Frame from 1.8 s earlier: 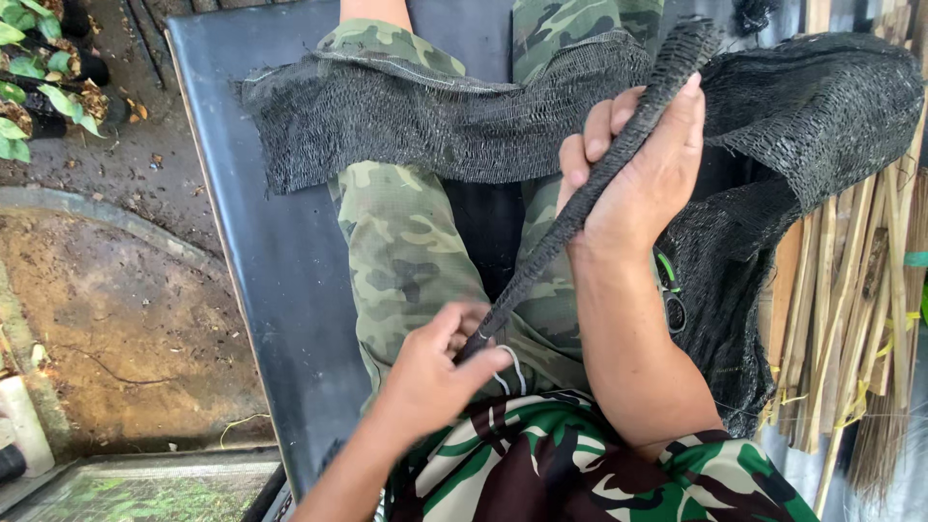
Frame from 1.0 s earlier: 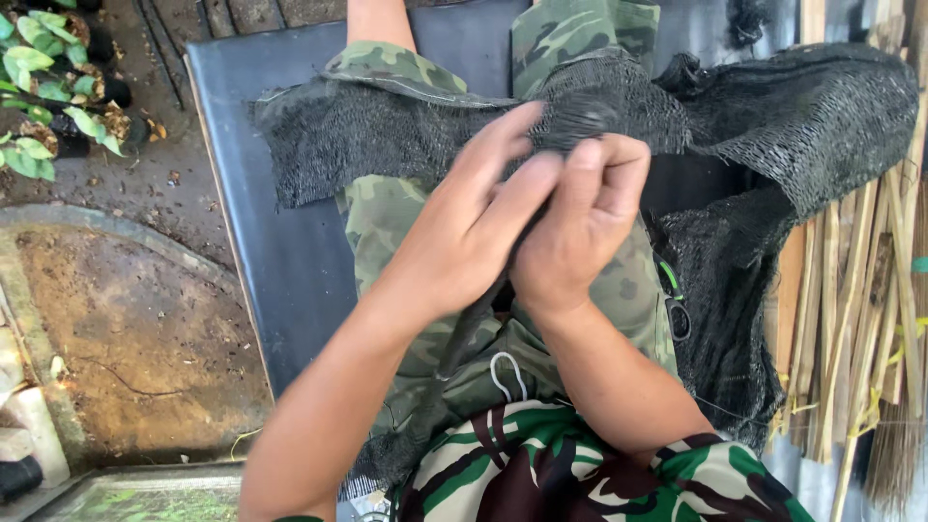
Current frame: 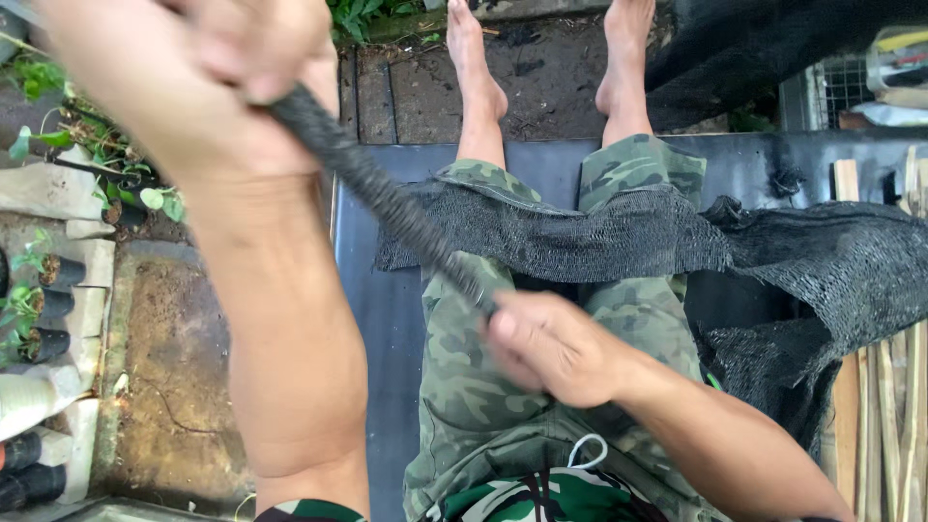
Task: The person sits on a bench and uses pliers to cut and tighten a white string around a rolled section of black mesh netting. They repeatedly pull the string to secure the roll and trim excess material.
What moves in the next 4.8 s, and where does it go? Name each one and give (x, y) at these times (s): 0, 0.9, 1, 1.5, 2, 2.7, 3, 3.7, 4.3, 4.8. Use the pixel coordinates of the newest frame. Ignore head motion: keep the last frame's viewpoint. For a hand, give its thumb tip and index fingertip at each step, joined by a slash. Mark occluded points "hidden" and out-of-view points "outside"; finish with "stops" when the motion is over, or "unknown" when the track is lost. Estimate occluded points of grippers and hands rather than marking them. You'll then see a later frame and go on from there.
stick wrapped in black mesh: (442, 261) (487, 302) (498, 325) (494, 306) (498, 311) (515, 328) (515, 340) (538, 386) (560, 412) (536, 386)
left hand: outside/(197, 30) (295, 143)/(358, 164) (322, 150)/(375, 178) (358, 167)/(409, 197) (362, 180)/(416, 206) (331, 174)/(386, 192) (350, 191)/(397, 206) (386, 208)/(423, 227) (399, 212)/(434, 234) (393, 209)/(432, 234)
right hand: (497, 319)/(504, 357) (518, 357)/(542, 363) (526, 347)/(512, 362) (501, 300)/(526, 360) (490, 332)/(528, 358) (539, 360)/(546, 386) (536, 374)/(546, 399) (505, 342)/(500, 375) (496, 351)/(518, 382) (501, 325)/(509, 368)

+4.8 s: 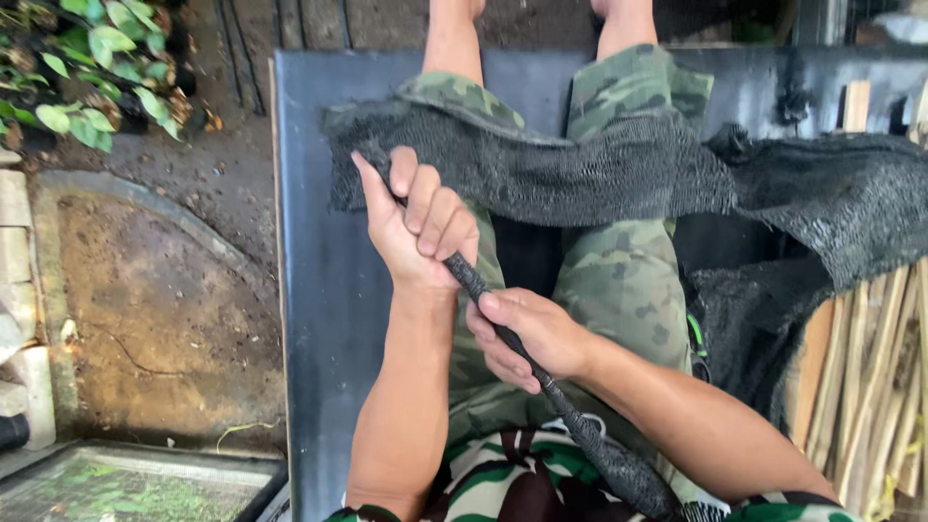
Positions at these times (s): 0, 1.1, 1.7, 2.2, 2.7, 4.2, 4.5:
stick wrapped in black mesh: (522, 352) (553, 353) (492, 264) (462, 233) hidden (553, 293) (585, 284)
left hand: (351, 151)/(399, 182) (364, 160)/(409, 187) (378, 184)/(430, 198) (252, 74)/(327, 90) (531, 246)/(513, 244) (582, 283)/(579, 264) (578, 291)/(578, 272)
right hand: (484, 286)/(492, 332) (470, 278)/(497, 321) (483, 279)/(510, 279) (471, 266)/(479, 242) (603, 244)/(592, 206) (580, 267)/(599, 280) (631, 310)/(634, 309)

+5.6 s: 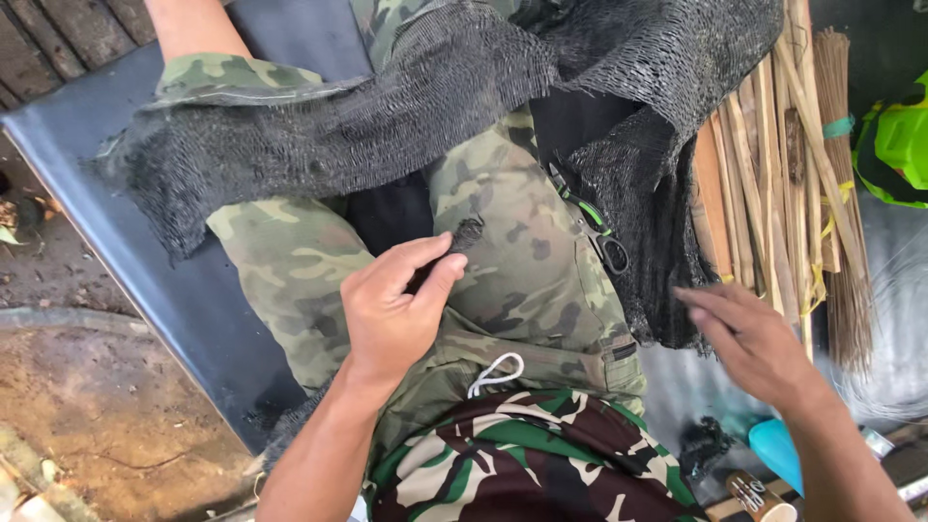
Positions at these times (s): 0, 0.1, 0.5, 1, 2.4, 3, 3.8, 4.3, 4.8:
stick wrapped in black mesh: (425, 273) (420, 284) (406, 299) (413, 300) (343, 365) (338, 370) (449, 228) (440, 290) (438, 292)
thin white wire string: (870, 389) (858, 381) (622, 357) (626, 346) (586, 345) (612, 334) (649, 326) (664, 327) (672, 329)
left hand: (456, 259)/(442, 238) (456, 263)/(442, 244) (450, 272)/(429, 265) (457, 272)/(437, 263) (445, 258)/(443, 254) (445, 244)/(429, 236) (444, 238)/(438, 227) (445, 238)/(441, 235) (440, 239)/(437, 245)
right hand: (692, 319)/(678, 295) (636, 304)/(617, 273) (474, 257)/(454, 236) (473, 262)/(464, 236) (431, 259)/(429, 238) (465, 238)/(474, 230) (466, 243)/(472, 242) (468, 244)/(468, 243) (475, 238)/(464, 238)

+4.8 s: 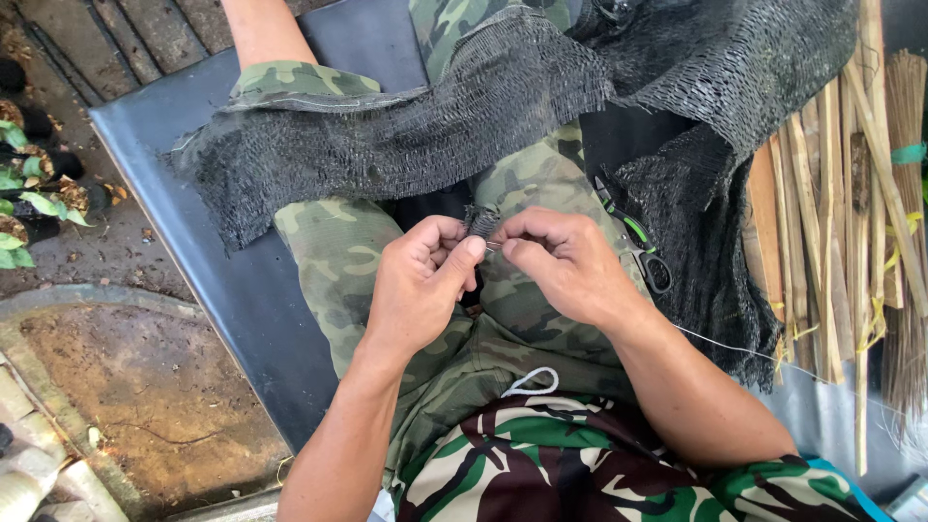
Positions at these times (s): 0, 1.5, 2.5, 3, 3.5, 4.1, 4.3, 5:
stick wrapped in black mesh: (471, 294) (463, 330) (541, 202) (537, 202) (537, 202) (537, 198) (536, 198) (513, 188)
thin white wire string: (725, 347) (742, 315) (737, 310) (734, 303) (740, 305) (734, 302) (732, 300) outside
green and black pliers: (628, 222) (610, 208) (572, 293) (568, 283) (567, 280) (567, 277) (566, 276) (583, 282)
left hand: (476, 242)/(473, 249) (535, 216)/(529, 238) (551, 221)/(544, 226) (549, 219)/(541, 219) (547, 218)/(540, 217) (546, 216)/(542, 216) (546, 216)/(539, 216) (527, 203)/(522, 221)
right hand: (511, 243)/(499, 242) (601, 232)/(616, 201) (570, 329)/(545, 321) (560, 310)/(554, 317) (559, 305)/(554, 310) (557, 302)/(552, 307) (559, 303)/(556, 309) (561, 299)/(549, 302)

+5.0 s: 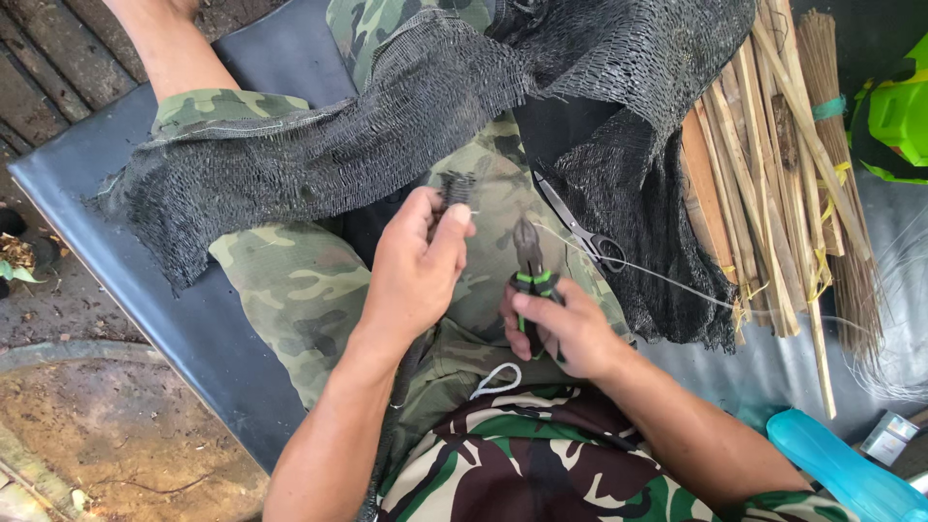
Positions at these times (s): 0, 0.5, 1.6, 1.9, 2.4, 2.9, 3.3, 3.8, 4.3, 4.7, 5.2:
stick wrapped in black mesh: (454, 196) (416, 361) (472, 223) (455, 220) (412, 238) (408, 243) (410, 240) (419, 246) (447, 290) (461, 301) (447, 285)
green and black pliers: (534, 280) (522, 278) (537, 225) (535, 230) (486, 299) (477, 299) (474, 296) (488, 296) (520, 318) (537, 314) (527, 299)
left hand: (469, 209)/(468, 226) (473, 228)/(467, 231) (478, 247)/(470, 246) (465, 241)/(469, 235) (429, 256)/(412, 249) (422, 258)/(410, 247) (425, 258)/(413, 247) (432, 267)/(430, 261) (455, 312)/(457, 304) (464, 329)/(464, 317) (453, 309)/(449, 297)
right hand: (520, 298)/(510, 302) (512, 302)/(490, 286) (492, 247)/(497, 242) (507, 250)/(498, 237) (479, 323)/(485, 322) (468, 325)/(490, 326) (463, 321)/(484, 318) (478, 332)/(480, 310) (527, 371)/(513, 313) (542, 347)/(541, 312) (549, 332)/(544, 287)

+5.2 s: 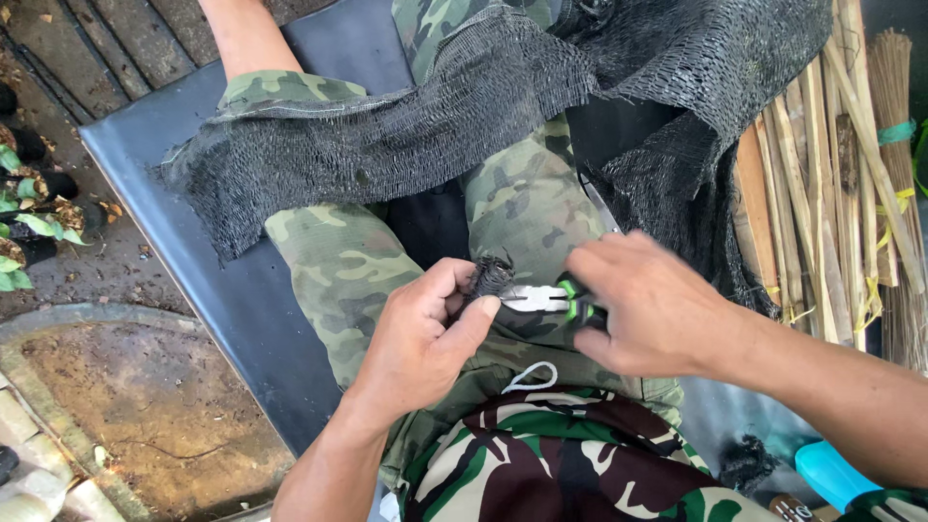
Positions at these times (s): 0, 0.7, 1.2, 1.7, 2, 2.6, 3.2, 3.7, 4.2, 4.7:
stick wrapped in black mesh: (489, 278) (488, 273) (488, 272) (483, 273) (475, 266) (472, 269) stops
green and black pliers: (566, 300) (561, 288) (562, 290) (558, 284) (552, 280) (557, 284) (557, 280) (555, 287) (561, 291) (555, 283)
left hand: (493, 303)/(489, 291) (490, 295)/(484, 282) (484, 295)/(486, 286) (482, 296)/(484, 289) (472, 289)/(472, 283) (471, 294)/(471, 286) stops
right hand: (586, 335)/(584, 289) (570, 314)/(572, 280) (575, 323)/(578, 260) (588, 301)/(589, 267) (584, 301)/(555, 249) (580, 315)/(597, 255) (584, 303)/(568, 258) (582, 324)/(577, 260) (582, 316)/(596, 253) (588, 298)/(610, 274)

